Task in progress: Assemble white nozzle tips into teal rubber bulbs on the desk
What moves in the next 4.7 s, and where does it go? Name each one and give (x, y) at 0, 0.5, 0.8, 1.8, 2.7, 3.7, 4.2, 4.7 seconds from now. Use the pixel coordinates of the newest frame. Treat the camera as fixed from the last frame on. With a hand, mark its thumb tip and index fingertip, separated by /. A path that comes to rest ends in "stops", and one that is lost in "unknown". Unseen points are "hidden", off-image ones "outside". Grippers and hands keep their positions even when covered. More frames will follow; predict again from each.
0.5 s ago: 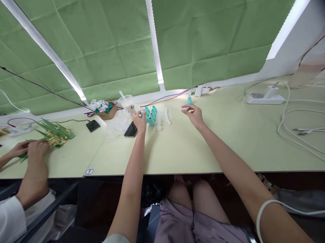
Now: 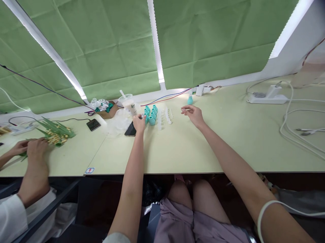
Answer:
white nozzle tip: (185, 110) (180, 115) (177, 115) (171, 118) (173, 117) (172, 116) (169, 120) (171, 123)
left hand: (144, 116)/(143, 115) (145, 118)/(144, 117) (149, 110)/(145, 106) (169, 119)/(171, 115) (173, 119)/(171, 117) (172, 118)/(172, 115) (168, 118)/(169, 119) (170, 122)/(171, 123)
right hand: (182, 109)/(182, 109) (178, 114)/(179, 114) (176, 114)/(178, 114) (172, 116)/(172, 117) (173, 118)/(174, 117) (174, 115)/(174, 114) (176, 119)/(176, 120) (173, 120)/(173, 120)

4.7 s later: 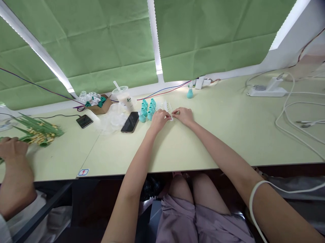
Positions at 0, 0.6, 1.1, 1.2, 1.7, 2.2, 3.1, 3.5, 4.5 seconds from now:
teal rubber bulb: (142, 118) (142, 118) (142, 114) (142, 113) (142, 108) (164, 109) (143, 111) (143, 118) (144, 118)
white nozzle tip: hidden hidden hidden hidden (145, 103) (170, 108) (181, 103) (179, 107) (175, 109)
left hand: (171, 117)/(171, 118) (171, 119)/(171, 118) (143, 111)/(134, 105) (145, 115)/(135, 108) (147, 106)/(142, 104) (166, 112)/(167, 107) (144, 105)/(141, 106) (133, 108)/(132, 109) (147, 121)/(143, 114)
right hand: (173, 114)/(172, 115) (174, 115)/(176, 108) (178, 111)/(179, 108) (179, 111)/(179, 108) (175, 107)/(175, 105) (168, 110)/(169, 107) (178, 102)/(180, 101) (176, 106)/(177, 105) (174, 110)/(174, 109)

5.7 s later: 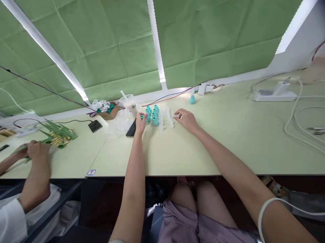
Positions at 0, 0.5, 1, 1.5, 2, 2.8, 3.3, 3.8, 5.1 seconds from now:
white nozzle tip: (176, 117) (175, 117) (175, 117) (169, 117) (168, 118) (170, 119) (169, 118) (170, 120) (167, 119)
left hand: (146, 114)/(145, 115) (151, 121)/(147, 119) (150, 121)/(146, 119) (169, 118)/(170, 116) (172, 118)/(171, 121) (172, 119)/(170, 125) (169, 119)/(167, 122) stops
right hand: (174, 117)/(175, 116) (174, 117)/(174, 116) (174, 118)/(174, 117) (170, 115)/(172, 114) (172, 113)/(173, 112) (172, 116)/(171, 117) (173, 115)/(171, 117) (173, 117)/(171, 118) (170, 118)/(168, 117)

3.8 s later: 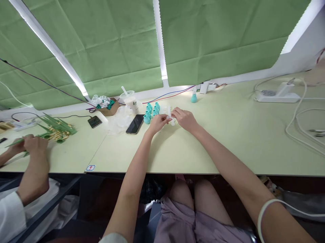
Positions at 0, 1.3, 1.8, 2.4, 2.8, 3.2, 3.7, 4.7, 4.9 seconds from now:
white nozzle tip: (171, 117) (168, 116) (169, 118) (165, 115) (150, 107) (148, 107) (148, 108) (165, 116) (164, 122)
left hand: (172, 118)/(169, 123) (170, 118)/(167, 122) (171, 119)/(167, 124) (168, 115)/(166, 122) (152, 108)/(153, 108) (150, 108)/(150, 105) (153, 109)/(149, 109) (168, 119)/(166, 111) (153, 111)/(153, 109)
right hand: (174, 115)/(172, 116) (171, 116)/(169, 115) (173, 114)/(171, 117) (174, 108)/(175, 109) (168, 122)/(169, 123) (170, 123)/(168, 123) (166, 123)/(167, 124) (165, 117)/(166, 116) (164, 122)/(165, 121)

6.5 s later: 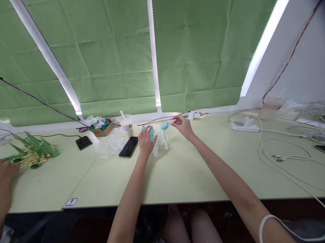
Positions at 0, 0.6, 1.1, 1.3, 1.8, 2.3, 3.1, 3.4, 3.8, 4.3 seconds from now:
teal rubber bulb: (165, 126) (154, 135) (147, 141) (147, 144) stops
white nozzle tip: (172, 122) (176, 134) (178, 133) (177, 134) (175, 136) (174, 137) (167, 141) (167, 139) stops
left hand: (156, 135)/(153, 128) (164, 140)/(161, 137) (150, 138)/(146, 135) (149, 140)/(145, 137) (148, 141)/(145, 139) (148, 142)/(145, 139) (166, 141)/(167, 138) stops
right hand: (171, 123)/(171, 118) (174, 133)/(175, 133) (176, 135)/(175, 134) (175, 135)/(175, 134) (173, 137)/(175, 135) (173, 138)/(175, 138) (168, 139)/(168, 140) (169, 139)/(168, 138) stops

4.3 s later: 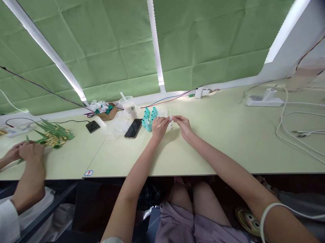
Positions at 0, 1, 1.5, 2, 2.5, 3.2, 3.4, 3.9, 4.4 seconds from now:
teal rubber bulb: (148, 127) (148, 127) (148, 127) (148, 127) (148, 127) (149, 126) (152, 120) (167, 126) (168, 128)
white nozzle tip: (171, 118) (164, 120) (168, 124) (170, 129) (170, 129) (170, 131) (170, 131) hidden hidden
white nozzle tip: hidden hidden hidden hidden hidden (145, 121) (148, 117) (169, 118) (169, 119)
left hand: (170, 120)/(170, 118) (164, 119)/(164, 120) (168, 122)/(169, 123) (170, 129)/(170, 130) (172, 130)/(172, 128) (150, 123)/(147, 121) (150, 116)/(150, 115) (169, 119)/(171, 122) (171, 121)/(166, 127)
right hand: (172, 118)/(173, 118) (175, 125)/(172, 126) (175, 126)/(172, 120) (176, 126)/(176, 114) (176, 124)/(176, 112) (178, 122)/(175, 114) (177, 117)/(172, 113) (170, 117)/(170, 118) (172, 117)/(171, 119)

